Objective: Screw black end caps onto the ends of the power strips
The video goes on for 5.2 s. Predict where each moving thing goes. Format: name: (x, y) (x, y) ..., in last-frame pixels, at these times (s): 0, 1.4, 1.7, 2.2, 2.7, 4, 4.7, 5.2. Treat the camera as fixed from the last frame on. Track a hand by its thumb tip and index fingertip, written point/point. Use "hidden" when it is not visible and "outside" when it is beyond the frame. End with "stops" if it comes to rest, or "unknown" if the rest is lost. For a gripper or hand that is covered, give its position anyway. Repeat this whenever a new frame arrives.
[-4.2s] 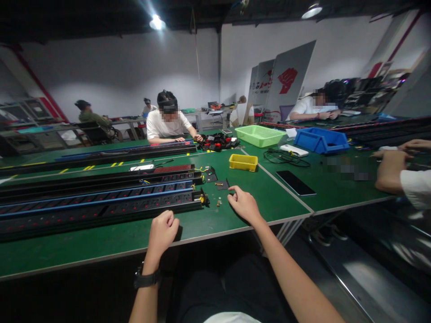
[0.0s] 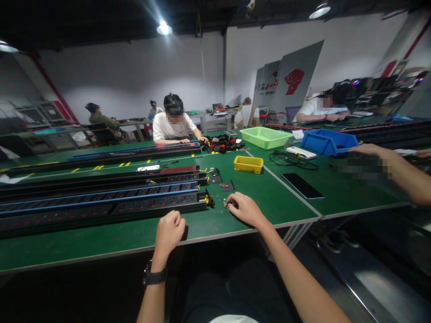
right hand: (230, 205)/(227, 205) (232, 201)/(229, 200) (231, 202)/(228, 201) (231, 201)/(229, 203) (233, 196)/(229, 195) (192, 187)/(192, 186) (196, 188)/(195, 188) (197, 186)/(194, 188)

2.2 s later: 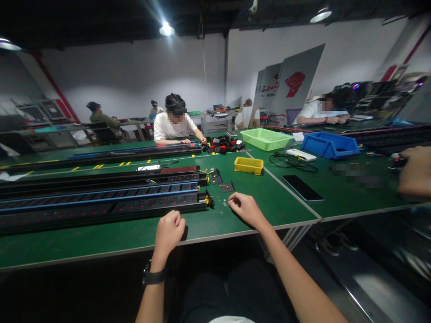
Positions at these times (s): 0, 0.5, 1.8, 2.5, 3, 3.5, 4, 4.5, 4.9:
right hand: (231, 202)/(229, 204) (233, 197)/(229, 196) (192, 187)/(192, 187) (196, 188)/(195, 188) (197, 186)/(194, 188) (197, 185)/(193, 188) (198, 186)/(193, 188) (198, 187)/(195, 189) (206, 185)/(196, 189)

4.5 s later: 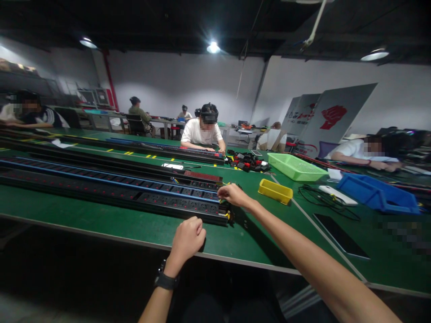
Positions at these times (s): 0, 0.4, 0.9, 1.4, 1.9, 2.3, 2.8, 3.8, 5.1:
black end cap: (232, 217) (232, 217) (232, 217) (232, 217) (233, 216) (234, 216) (235, 215) (243, 219) (246, 222)
right hand: (220, 197)/(217, 198) (229, 198)/(218, 199) (230, 201)/(217, 199) (230, 202)/(219, 199) (233, 206)/(229, 203) (229, 211)/(227, 204) (237, 210)/(232, 205) (241, 212)/(236, 205) (239, 222)/(241, 216)

